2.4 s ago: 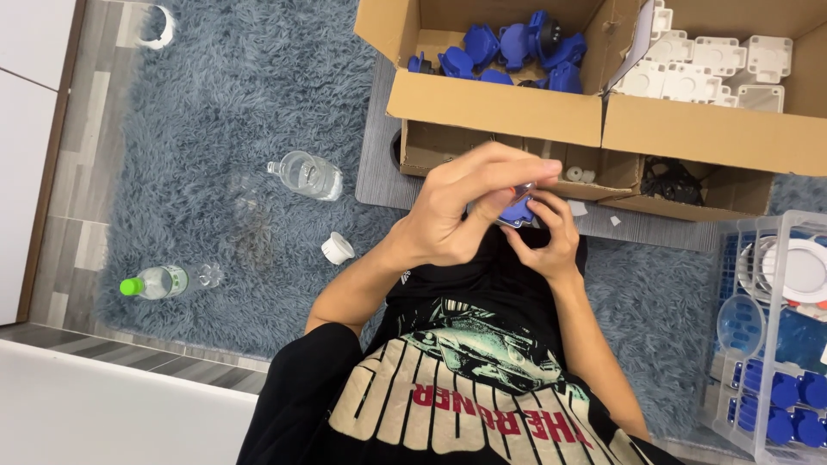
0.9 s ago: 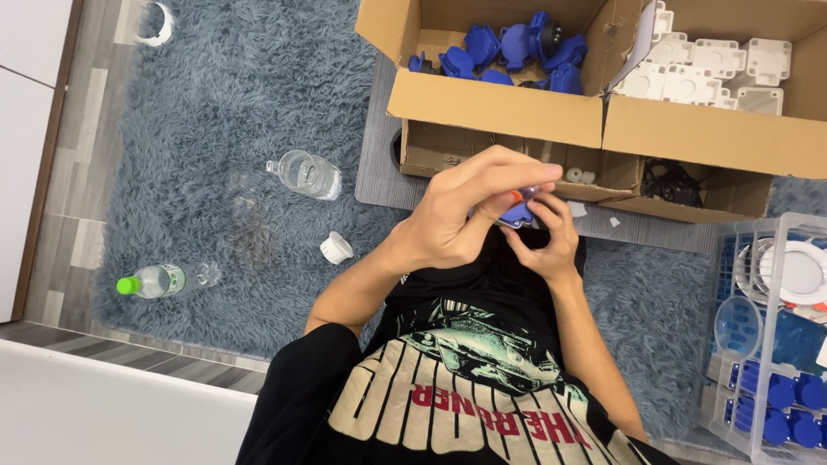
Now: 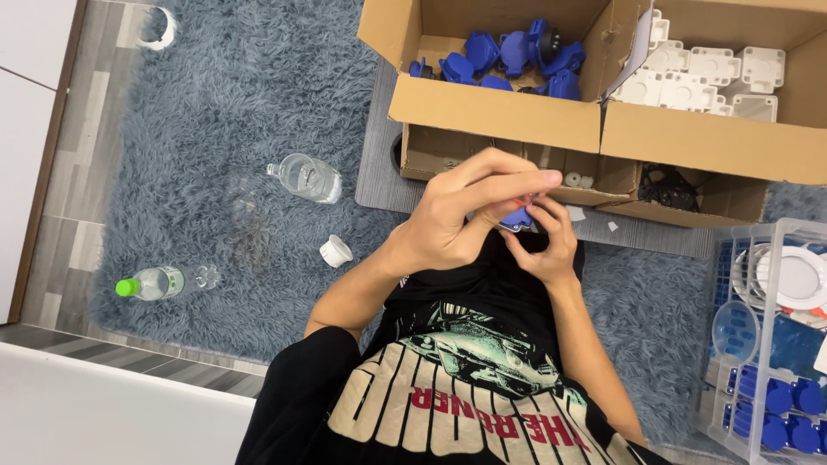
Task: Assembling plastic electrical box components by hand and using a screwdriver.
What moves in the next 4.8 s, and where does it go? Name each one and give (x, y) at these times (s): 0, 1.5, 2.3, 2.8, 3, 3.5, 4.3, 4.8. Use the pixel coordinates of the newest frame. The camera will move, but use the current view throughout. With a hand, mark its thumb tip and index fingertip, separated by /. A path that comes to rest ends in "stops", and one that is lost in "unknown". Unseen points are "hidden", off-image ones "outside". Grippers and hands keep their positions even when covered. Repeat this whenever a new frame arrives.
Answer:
orange-handled screwdriver: (523, 200) (514, 207) (513, 203) (515, 208) (509, 214) (509, 215) (514, 206) (517, 203)
left hand: (516, 204)/(548, 181) (508, 205)/(543, 190) (510, 204)/(539, 178) (511, 206)/(543, 183) (527, 236)/(545, 186) (531, 234)/(542, 188) (510, 204)/(543, 179) (519, 207)/(540, 176)

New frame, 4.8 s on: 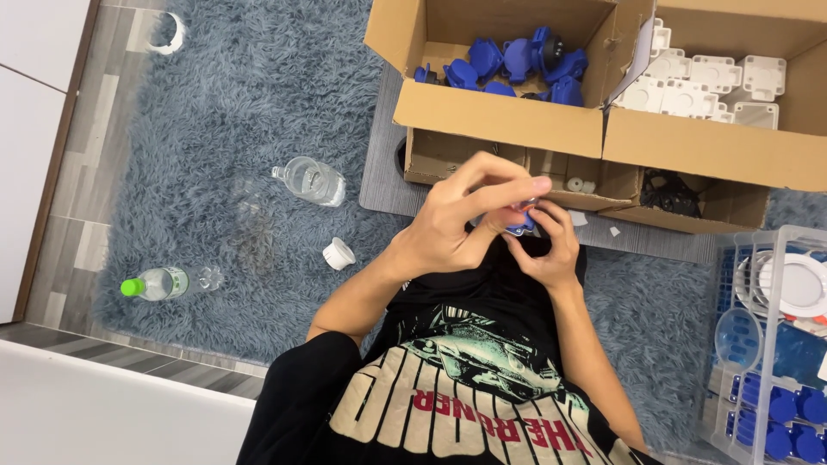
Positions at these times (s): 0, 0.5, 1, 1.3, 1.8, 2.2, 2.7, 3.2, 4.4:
orange-handled screwdriver: (519, 207) (511, 216) (509, 220) (513, 214) (516, 215) (506, 221) (510, 221) (519, 225) hidden
left hand: (522, 210)/(543, 180) (524, 221)/(541, 191) (535, 237)/(542, 193) (511, 211)/(539, 188) (515, 214)/(539, 190) (529, 232)/(539, 195) (531, 232)/(542, 195) (536, 251)/(545, 204) (528, 231)/(538, 196)

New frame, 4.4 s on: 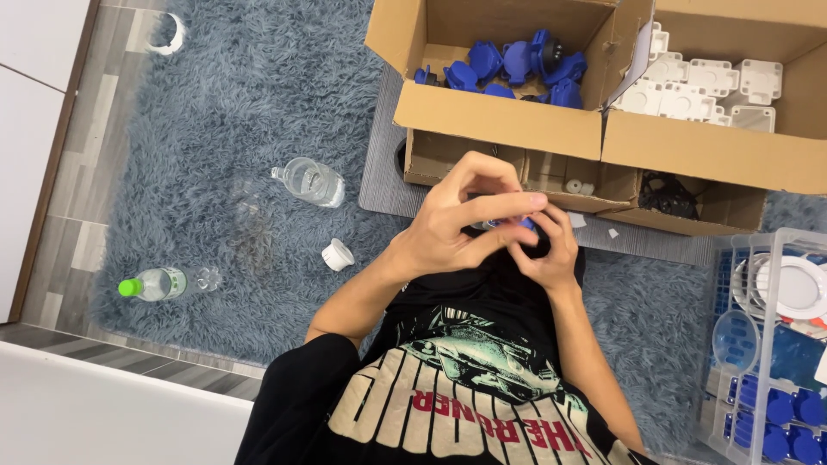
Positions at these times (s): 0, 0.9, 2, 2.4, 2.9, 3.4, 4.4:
left hand: (529, 230)/(539, 195) (525, 234)/(540, 176) (525, 229)/(535, 188) (524, 229)/(529, 192) (521, 215)/(538, 180) (508, 209)/(538, 184) (527, 236)/(536, 192)

